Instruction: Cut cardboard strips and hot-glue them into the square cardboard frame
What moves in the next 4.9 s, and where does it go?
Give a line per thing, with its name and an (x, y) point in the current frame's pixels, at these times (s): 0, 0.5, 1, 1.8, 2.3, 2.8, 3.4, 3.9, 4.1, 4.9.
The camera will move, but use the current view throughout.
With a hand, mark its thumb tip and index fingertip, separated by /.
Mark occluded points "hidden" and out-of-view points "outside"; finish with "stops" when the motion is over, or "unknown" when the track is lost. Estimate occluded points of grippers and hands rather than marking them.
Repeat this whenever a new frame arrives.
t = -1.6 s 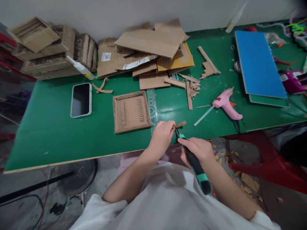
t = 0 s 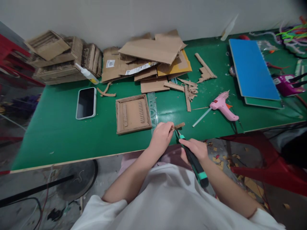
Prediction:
black and green utility knife: (192, 159) (190, 157) (190, 156) (190, 159) (191, 160) (206, 159) (207, 137) (203, 144) (202, 152) (196, 153)
right hand: (184, 148)/(180, 140) (182, 146)/(177, 138) (181, 145)/(177, 138) (181, 148)/(177, 140) (183, 149)/(178, 142) (194, 148)/(195, 139) (192, 130)/(200, 120) (189, 136)/(191, 125) (188, 141)/(187, 132) (186, 142)/(183, 134)

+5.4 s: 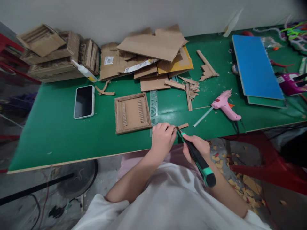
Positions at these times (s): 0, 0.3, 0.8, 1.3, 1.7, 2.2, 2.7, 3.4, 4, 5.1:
black and green utility knife: (196, 157) (195, 158) (194, 160) (200, 165) (207, 146) (197, 136) (197, 136) (198, 136) (199, 158) (195, 157)
right hand: (185, 144)/(182, 136) (185, 145)/(182, 137) (185, 147)/(183, 139) (189, 151)/(189, 142) (195, 135)/(201, 126) (189, 127)/(194, 116) (189, 126)/(193, 117) (189, 126)/(195, 117) (188, 148)/(187, 140) (185, 146)/(183, 138)

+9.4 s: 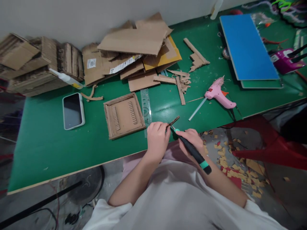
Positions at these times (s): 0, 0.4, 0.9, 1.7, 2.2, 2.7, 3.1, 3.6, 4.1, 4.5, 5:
right hand: (181, 138)/(175, 133) (181, 140)/(176, 135) (179, 138)/(175, 132) (183, 142)/(180, 136) (183, 142)/(179, 136) (182, 141)/(178, 134) (179, 139)/(175, 133) (185, 142)/(182, 134) (183, 142)/(181, 135) (182, 142)/(179, 135) (181, 140)/(177, 133)

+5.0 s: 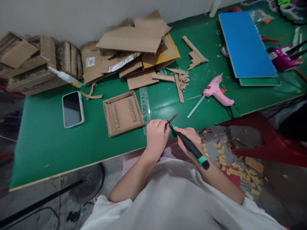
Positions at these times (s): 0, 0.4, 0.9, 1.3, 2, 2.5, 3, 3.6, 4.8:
black and green utility knife: (189, 146) (191, 146) (192, 149) (189, 147) (191, 148) (190, 148) (202, 147) (195, 147) (195, 146)
right hand: (179, 137)/(175, 130) (180, 137)/(176, 132) (181, 139)/(177, 133) (179, 137)/(175, 130) (181, 140)/(177, 133) (179, 138)/(176, 132) (189, 138)/(188, 130) (181, 139)/(177, 131) (182, 138)/(178, 130)

